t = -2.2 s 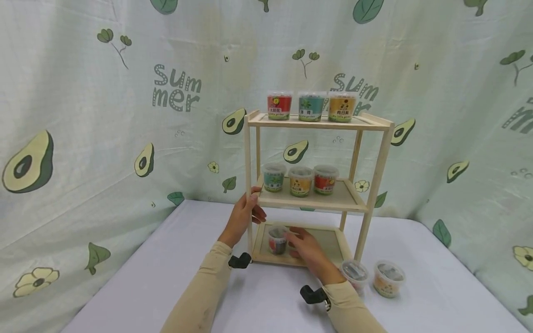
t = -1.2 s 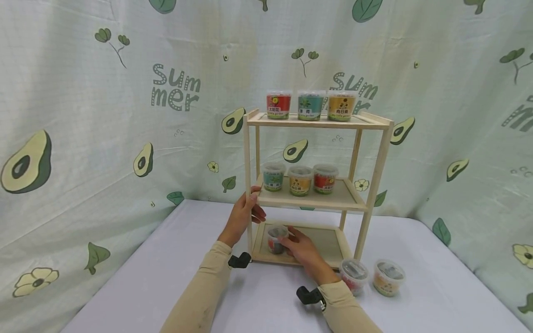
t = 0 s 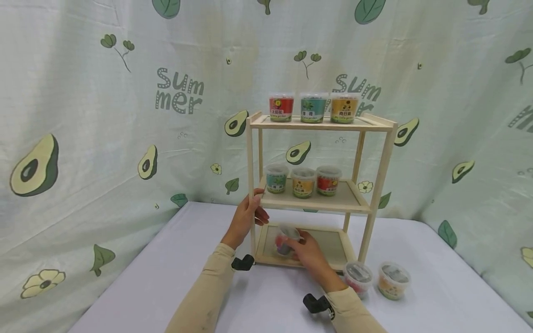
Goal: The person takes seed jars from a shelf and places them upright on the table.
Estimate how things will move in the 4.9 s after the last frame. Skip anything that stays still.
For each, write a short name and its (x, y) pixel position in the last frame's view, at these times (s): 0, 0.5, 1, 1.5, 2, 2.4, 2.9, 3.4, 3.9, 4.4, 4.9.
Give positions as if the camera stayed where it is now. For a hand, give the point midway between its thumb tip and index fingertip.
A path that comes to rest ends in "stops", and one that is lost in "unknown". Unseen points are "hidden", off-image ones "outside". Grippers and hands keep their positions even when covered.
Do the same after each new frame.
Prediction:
red-labelled seed jar: (286, 241) (302, 251) (315, 258) (319, 256) (320, 257) (321, 264) (322, 271) (322, 273) (326, 276) stops
right hand: (292, 237) (307, 246) (318, 250) (323, 249) (324, 250) (324, 257) (325, 264) (323, 265) (323, 265) (323, 265) (328, 265)

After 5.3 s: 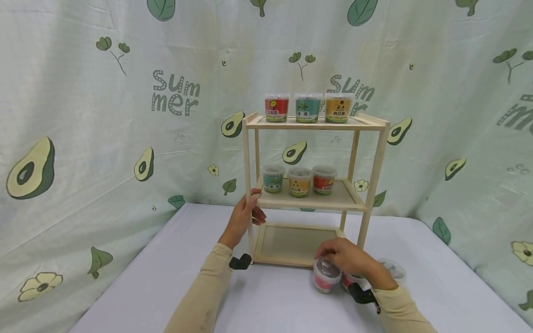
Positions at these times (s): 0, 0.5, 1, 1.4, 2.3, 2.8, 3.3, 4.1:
right hand: (324, 262) (322, 260) (321, 262) (321, 272) (321, 275) (323, 276) (318, 274) (317, 277)

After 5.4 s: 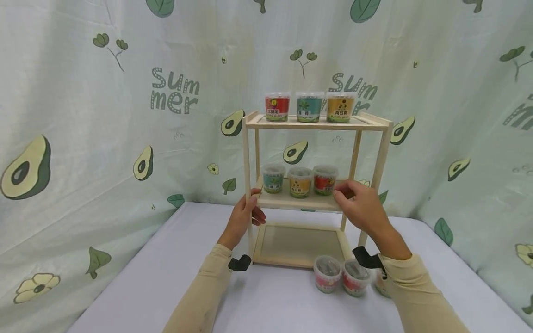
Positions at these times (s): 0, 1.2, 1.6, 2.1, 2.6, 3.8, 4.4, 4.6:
red-labelled seed jar: (325, 180) (325, 180) (324, 180) (325, 181) (327, 182) (333, 182) (335, 184) (337, 186)
right hand: (339, 193) (335, 167) (332, 167) (331, 171) (333, 172) (340, 169) (343, 173) (345, 175)

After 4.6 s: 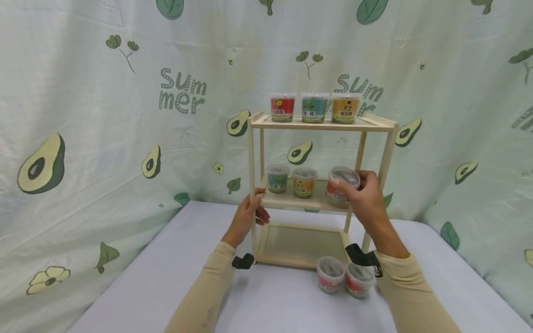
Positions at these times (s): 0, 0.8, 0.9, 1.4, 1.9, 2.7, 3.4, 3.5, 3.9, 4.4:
red-labelled seed jar: (341, 186) (337, 202) (333, 206) (312, 228) (303, 243) (303, 255) (304, 265) stops
right hand: (349, 176) (346, 195) (340, 199) (314, 220) (305, 238) (303, 249) (299, 260) (299, 262) stops

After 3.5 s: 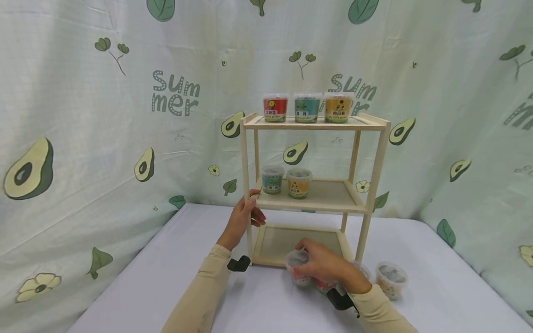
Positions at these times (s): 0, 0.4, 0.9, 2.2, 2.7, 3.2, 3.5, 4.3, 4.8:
right hand: (295, 264) (296, 265) (297, 267) (304, 248) (313, 234) (318, 228) (316, 224) (322, 185) (311, 174)

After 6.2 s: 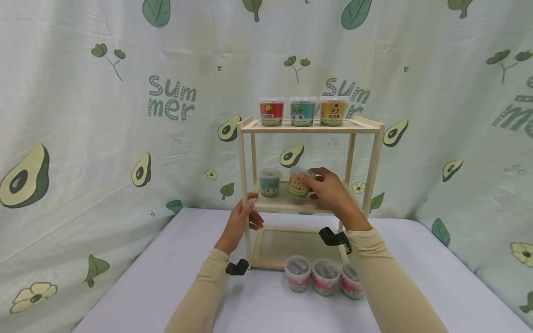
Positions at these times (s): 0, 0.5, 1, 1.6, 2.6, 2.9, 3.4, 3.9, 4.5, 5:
yellow-labelled seed jar: (300, 183) (301, 187) (304, 196) (290, 216) (282, 236) (280, 237) (272, 245) (269, 256) (271, 269) (273, 270)
right hand: (307, 171) (309, 176) (312, 186) (298, 207) (285, 228) (283, 229) (274, 237) (270, 250) (269, 263) (272, 267)

